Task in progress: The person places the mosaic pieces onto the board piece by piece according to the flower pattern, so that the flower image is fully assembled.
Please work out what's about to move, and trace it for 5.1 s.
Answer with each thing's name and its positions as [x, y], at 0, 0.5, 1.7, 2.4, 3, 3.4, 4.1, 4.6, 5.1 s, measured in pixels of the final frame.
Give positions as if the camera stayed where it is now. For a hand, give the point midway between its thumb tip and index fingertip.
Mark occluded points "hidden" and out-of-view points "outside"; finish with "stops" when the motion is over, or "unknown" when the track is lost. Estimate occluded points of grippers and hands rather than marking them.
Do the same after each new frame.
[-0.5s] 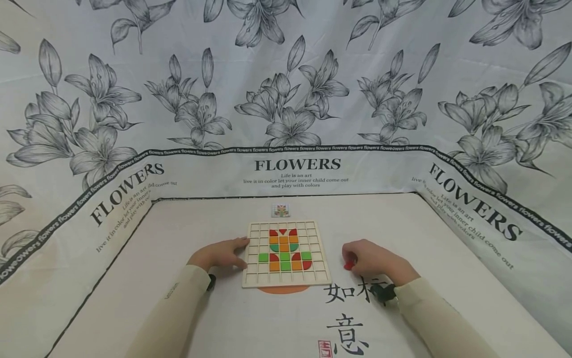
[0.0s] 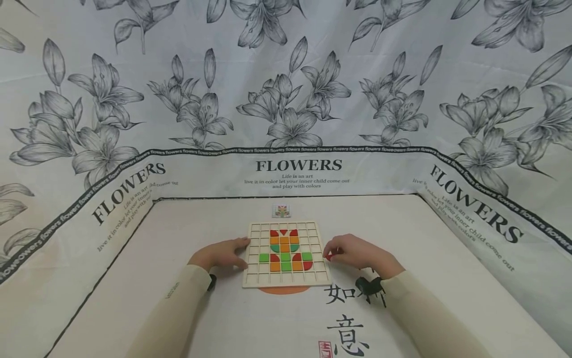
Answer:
red quarter-circle mosaic piece: [328, 256] [301, 252] hidden hidden hidden [263, 267] stops
right hand: [336, 258] [309, 255] [272, 261] [267, 264] [268, 267] [273, 265] [309, 252] [343, 248] [372, 251]

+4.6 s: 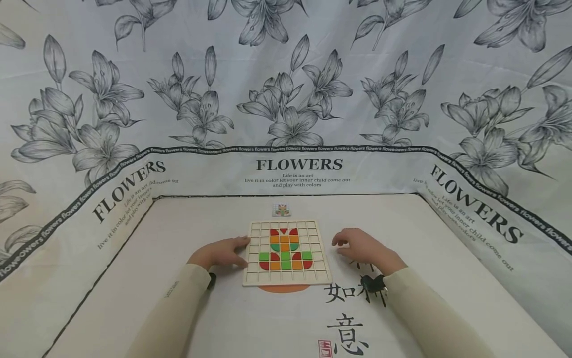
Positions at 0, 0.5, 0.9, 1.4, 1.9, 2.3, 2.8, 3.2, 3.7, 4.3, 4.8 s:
green square mosaic piece: [381, 258] [381, 258] [381, 258] [381, 258] [381, 259] [369, 257] [335, 256] [319, 258] [305, 260] [291, 271] [287, 277]
right hand: [343, 247] [372, 250] [385, 258] [386, 259] [388, 261] [376, 259] [341, 256] [326, 257] [310, 262] [297, 274] [295, 278]

